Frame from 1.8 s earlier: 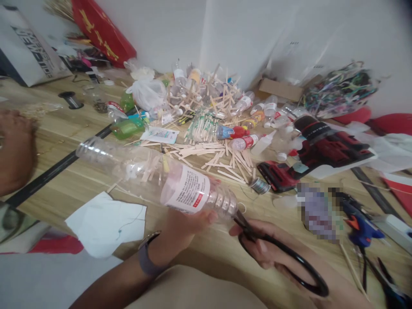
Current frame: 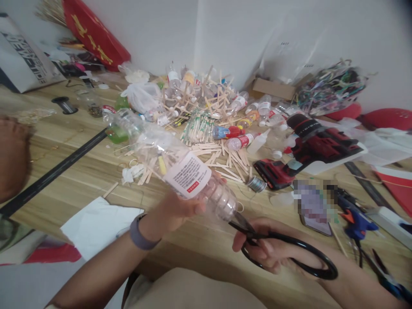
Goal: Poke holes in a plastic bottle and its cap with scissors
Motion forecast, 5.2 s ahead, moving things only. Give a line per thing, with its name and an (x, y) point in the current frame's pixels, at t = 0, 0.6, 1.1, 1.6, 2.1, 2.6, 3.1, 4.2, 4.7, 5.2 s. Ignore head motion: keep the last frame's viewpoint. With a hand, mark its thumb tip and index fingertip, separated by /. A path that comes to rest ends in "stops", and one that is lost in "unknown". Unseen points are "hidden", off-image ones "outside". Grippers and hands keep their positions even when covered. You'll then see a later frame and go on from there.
clear plastic bottle with red and white label: (179, 167) (195, 167) (192, 168) (196, 166) (200, 168) (198, 168) (199, 168) (196, 156) (196, 162) (198, 165)
large black scissors: (267, 244) (256, 248) (239, 242) (239, 246) (231, 253) (242, 243) (239, 242) (233, 248) (245, 239) (245, 237)
left hand: (208, 203)/(217, 176) (195, 173)/(213, 172) (192, 171)/(213, 168) (198, 164)/(211, 166) (196, 173)/(213, 166) (202, 168)/(207, 170) (199, 163)/(210, 170) (182, 144)/(205, 149) (197, 158)/(207, 162) (203, 163)/(205, 165)
right hand: (259, 245)/(235, 251) (253, 212)/(223, 262) (248, 203)/(224, 260) (249, 212)/(207, 259) (235, 211)/(221, 293) (229, 216)/(210, 246) (229, 207)/(207, 259) (231, 204)/(209, 275) (231, 208)/(215, 240) (223, 214)/(219, 241)

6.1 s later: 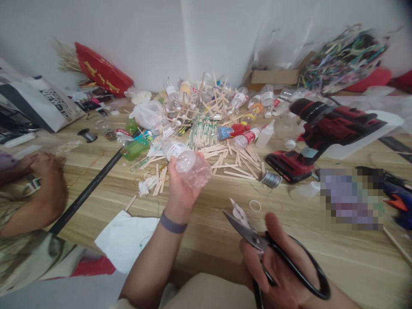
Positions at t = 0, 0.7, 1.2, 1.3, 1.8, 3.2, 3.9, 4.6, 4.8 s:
clear plastic bottle with red and white label: (183, 160) (196, 170) (196, 170) (197, 172) (194, 172) (193, 169) (194, 170) (200, 175) (203, 178)
large black scissors: (270, 253) (253, 220) (266, 211) (268, 210) (274, 198) (277, 236) (270, 235) (253, 218) (258, 216)
left hand: (176, 155)/(192, 151) (183, 162)/(200, 160) (185, 163)/(200, 161) (185, 163)/(201, 162) (185, 164)/(199, 161) (182, 164)/(199, 155) (185, 164)/(203, 157) (194, 174)/(210, 164) (194, 176)/(212, 164)
right hand: (267, 211)/(258, 278) (235, 219)/(245, 199) (247, 222)/(251, 196) (250, 220)/(254, 195) (264, 197)/(257, 189) (281, 195)/(241, 219) (245, 227)/(246, 217) (237, 212)/(240, 205) (238, 214)/(243, 206)

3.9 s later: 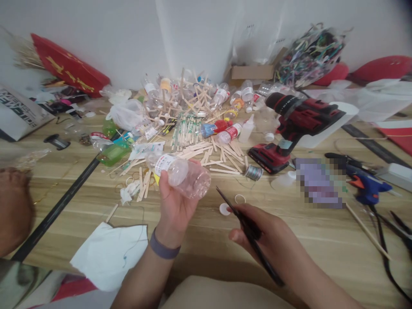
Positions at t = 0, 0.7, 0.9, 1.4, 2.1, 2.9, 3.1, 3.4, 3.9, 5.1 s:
clear plastic bottle with red and white label: (175, 172) (184, 176) (186, 178) (185, 179) (189, 181) (194, 183) (193, 183) (195, 184) stops
large black scissors: (248, 232) (232, 215) (237, 213) (240, 216) (266, 214) (271, 211) stops
left hand: (165, 166)/(184, 157) (176, 176)/(193, 163) (176, 177)/(195, 163) (174, 178)/(194, 165) (179, 178)/(197, 169) (194, 182)/(207, 171) (195, 184)/(207, 172) (198, 184)/(207, 173) (198, 182)/(211, 175) (203, 186)/(212, 177)
right hand: (226, 225)/(229, 214) (219, 210)/(223, 202) (220, 212)/(226, 203) (223, 218)/(227, 203) (264, 215)/(262, 201) (245, 198)/(237, 198) (243, 196)/(238, 200) (244, 196)/(240, 204) (257, 191)/(254, 196) (242, 197)/(241, 205)

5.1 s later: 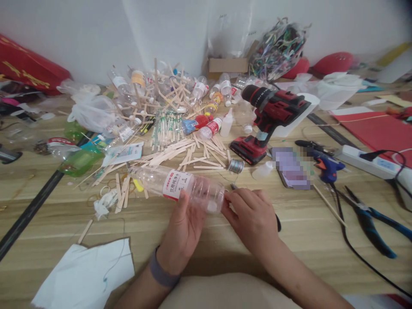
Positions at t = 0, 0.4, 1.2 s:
left hand: (186, 187)/(194, 177) (178, 182)/(194, 177) (183, 185)/(195, 178)

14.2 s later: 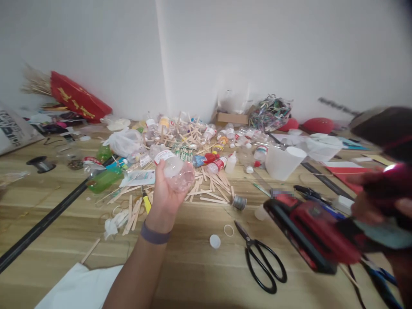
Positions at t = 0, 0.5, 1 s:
clear plastic bottle with red and white label: (171, 167) (177, 165) (192, 172)
red and black cordless drill: hidden (299, 154) (267, 168)
left hand: (164, 160)/(175, 159) (171, 162)/(188, 161) (175, 175)/(207, 175)

